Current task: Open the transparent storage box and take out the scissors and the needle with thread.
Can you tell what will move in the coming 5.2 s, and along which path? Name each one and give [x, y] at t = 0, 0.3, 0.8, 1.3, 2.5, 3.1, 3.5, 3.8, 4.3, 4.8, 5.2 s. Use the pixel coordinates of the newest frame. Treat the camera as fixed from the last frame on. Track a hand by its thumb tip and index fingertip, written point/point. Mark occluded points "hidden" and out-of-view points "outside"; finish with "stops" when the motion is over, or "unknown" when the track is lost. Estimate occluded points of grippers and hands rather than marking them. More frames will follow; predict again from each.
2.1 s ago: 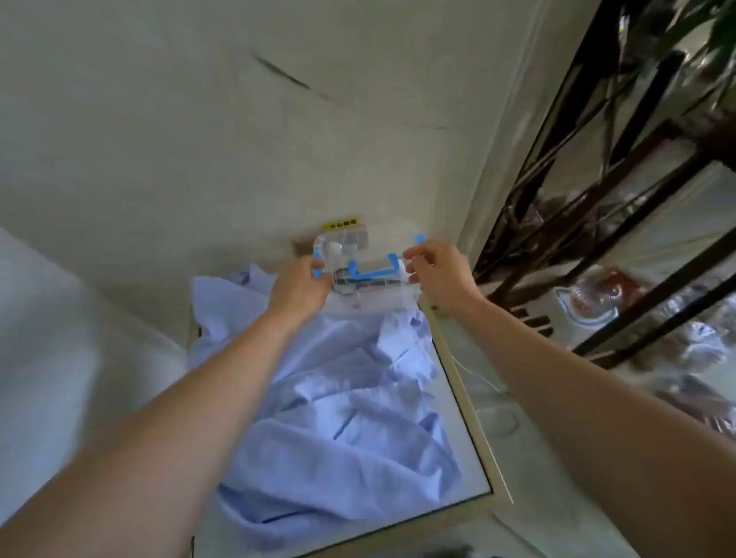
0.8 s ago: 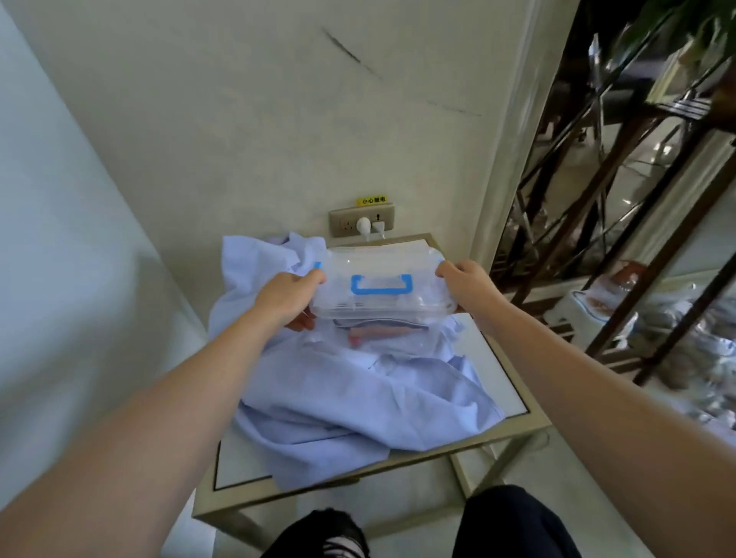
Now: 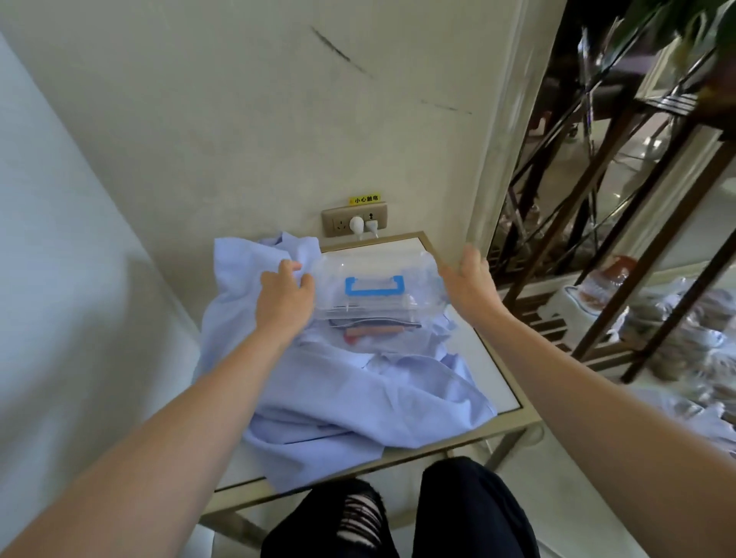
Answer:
clear plastic storage box with blue latches: [377, 311] [380, 318] [384, 320] [392, 311] [441, 242] [431, 246] [429, 257] [435, 254] [409, 253] [303, 211] [323, 217]
clear lid with blue handle: [376, 283] [379, 295] [407, 224] [485, 215] [332, 259] [354, 263] stops
black scissors: [370, 323] [370, 323] [370, 323] hidden [425, 255] [422, 251] [412, 253] [416, 261] [412, 214] [400, 305] [361, 316]
white thread spool: hidden hidden [427, 321] [427, 321] hidden hidden hidden hidden [422, 296] [341, 245] [351, 256]
left hand: [303, 275]/[298, 274] [324, 290]/[310, 313] [339, 291]/[311, 295] [383, 321]/[424, 318] [294, 275]/[304, 279] [333, 255]/[325, 255] [389, 259]/[380, 267] [395, 258]/[385, 269] [374, 254]/[369, 268] [281, 226]/[283, 243] [291, 229]/[290, 247]
right hand: [439, 262]/[448, 255] [415, 329]/[405, 307] [434, 251]/[433, 246] [546, 235]/[517, 239] [435, 255]/[437, 259] [412, 288]/[416, 277] [414, 277]/[414, 281] [429, 278]/[431, 265] [415, 232]/[420, 229] [406, 313]/[409, 320] [419, 256]/[409, 260]

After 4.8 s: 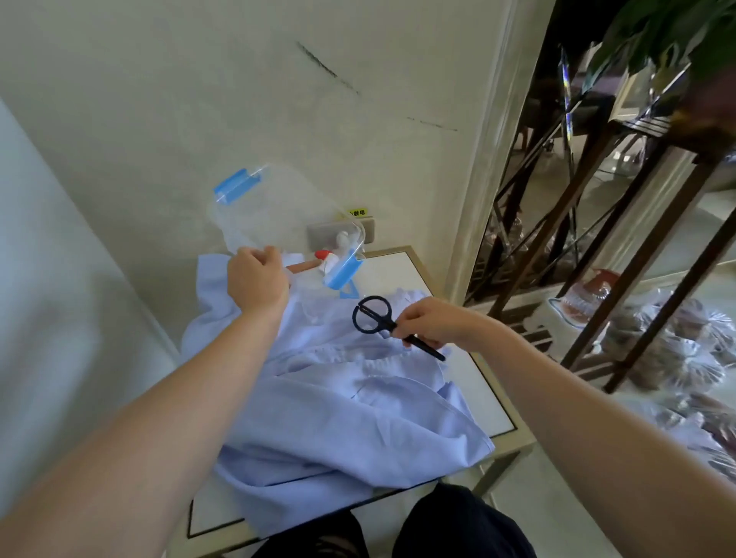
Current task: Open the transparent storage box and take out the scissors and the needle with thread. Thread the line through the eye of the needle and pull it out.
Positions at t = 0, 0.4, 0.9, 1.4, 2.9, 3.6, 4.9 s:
clear plastic storage box with blue latches: [290, 228] [311, 235] [375, 253] [369, 253] [408, 246] stops
black scissors: [391, 326] [350, 337] [350, 337] [350, 337] [346, 342] [355, 299] [362, 302]
white thread spool: [329, 263] [340, 276] hidden hidden hidden [386, 293] [344, 351]
left hand: [266, 244]/[269, 261] [277, 248]/[276, 266] [326, 255]/[321, 273] [328, 258]/[321, 277] [335, 341]/[346, 317] [338, 289]/[333, 308] [315, 341]/[317, 348]
right hand: [396, 333]/[400, 341] [409, 274]/[398, 278] [383, 300]/[376, 295] [375, 282]/[388, 293] [392, 278]/[396, 281] [378, 294]/[380, 295] [331, 353]/[337, 351]

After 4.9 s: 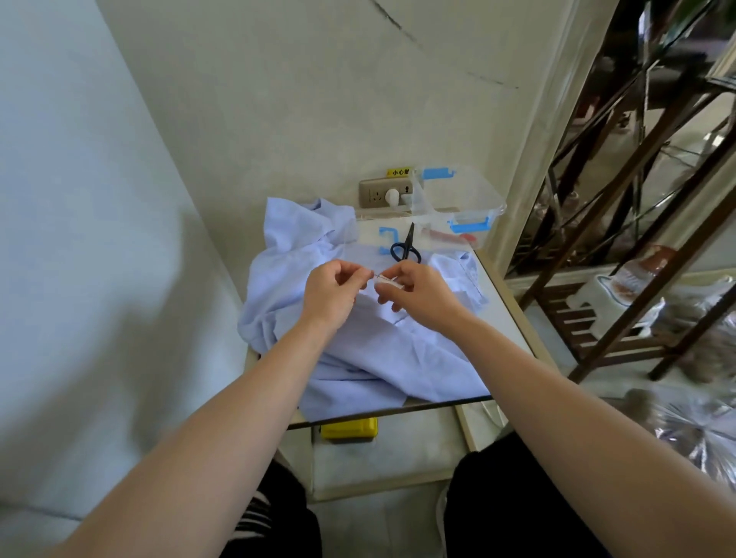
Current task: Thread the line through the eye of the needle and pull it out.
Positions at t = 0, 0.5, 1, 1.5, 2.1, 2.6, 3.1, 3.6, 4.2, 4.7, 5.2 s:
white thread spool: [389, 282] [417, 279] [420, 280] [400, 281] [407, 297] [404, 292] [412, 293] [411, 295] [416, 295] [422, 297] [408, 280]
sewing needle: hidden hidden hidden hidden [395, 284] [393, 283] [392, 283] hidden hidden [403, 309] hidden
left hand: [364, 270]/[366, 277] [373, 271]/[372, 275] [381, 269]/[382, 270] [389, 283]/[387, 278] [398, 294]/[397, 294] [391, 289]/[392, 293] [394, 288]/[395, 283] [401, 296]/[402, 288] [409, 299]/[415, 285] [409, 299]/[418, 283] [398, 289]/[397, 280]
right hand: [377, 283]/[383, 282] [397, 282]/[397, 291] [421, 281]/[408, 273] [397, 283]/[401, 285] [412, 297]/[416, 298] [439, 278]/[434, 285] [418, 299]/[423, 296] [421, 300]/[424, 301] [420, 294]/[418, 296] [430, 283]/[427, 296] [445, 270]/[451, 277]

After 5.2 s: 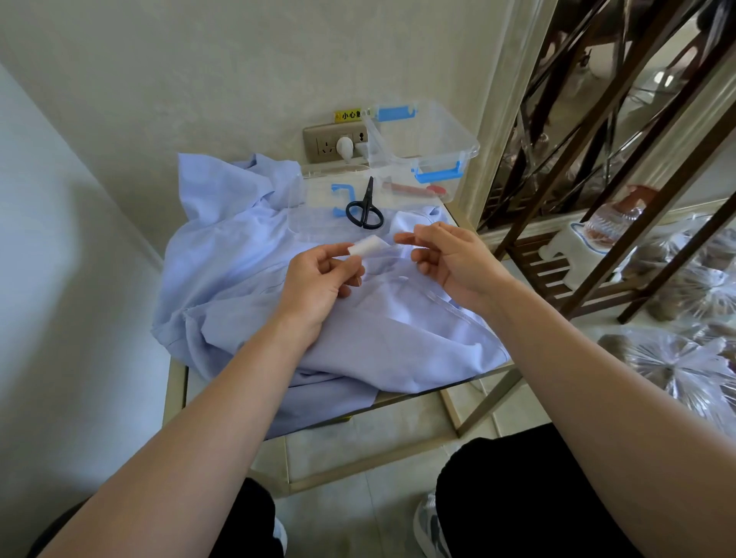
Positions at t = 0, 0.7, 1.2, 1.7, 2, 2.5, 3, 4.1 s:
white thread spool: [367, 247] [374, 268] stops
sewing needle: hidden hidden [356, 261] [364, 258] [358, 258] [370, 265] [369, 267] [371, 260]
left hand: [356, 260]/[355, 248] [349, 251]/[352, 247] [363, 264]/[365, 247] [368, 266]/[371, 270] [368, 265]/[369, 269] [376, 272]/[380, 276] [367, 276]/[370, 276] [370, 266]/[373, 270]
right hand: [413, 230]/[420, 239] [404, 252]/[397, 242] [393, 254]/[391, 243] [374, 268]/[375, 266] [376, 265]/[380, 270] [383, 245]/[385, 251] [375, 254]/[377, 259] [377, 264]/[380, 269]

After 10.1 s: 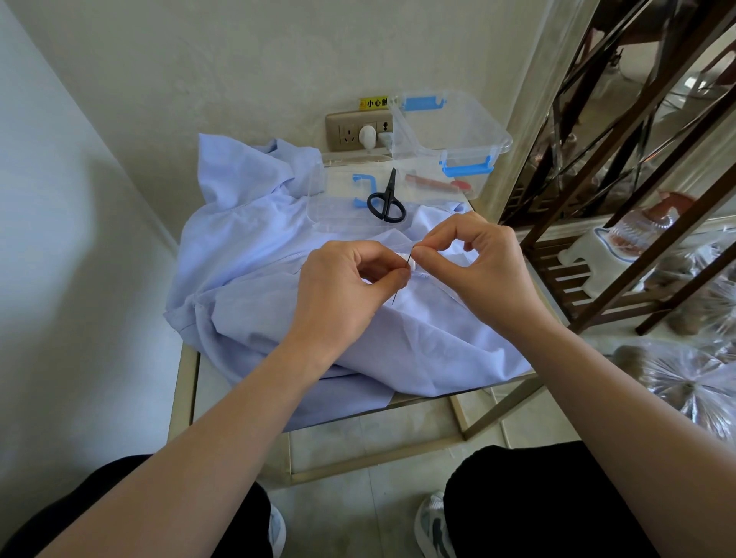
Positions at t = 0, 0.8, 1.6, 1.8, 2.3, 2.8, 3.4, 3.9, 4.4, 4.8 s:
sewing needle: [404, 274] [405, 298] [418, 297] [406, 280] [396, 286] [445, 211] [412, 218] [404, 217] [420, 207] [421, 200]
left hand: [404, 272]/[408, 272] [402, 259]/[404, 258] [352, 220]/[363, 231] [338, 217]/[344, 227] [313, 219]/[320, 221] [263, 228]/[266, 225] [214, 240]/[209, 231] [398, 258]/[405, 246] [224, 211]/[248, 213] [199, 236]/[214, 230]
right hand: [416, 251]/[421, 255] [408, 260]/[407, 268] [415, 273]/[414, 281] [416, 276]/[408, 274] [436, 252]/[419, 249] [434, 217]/[429, 227] [411, 227]/[407, 232] [407, 234]/[401, 233] [426, 220]/[421, 224] [419, 226]/[416, 229]

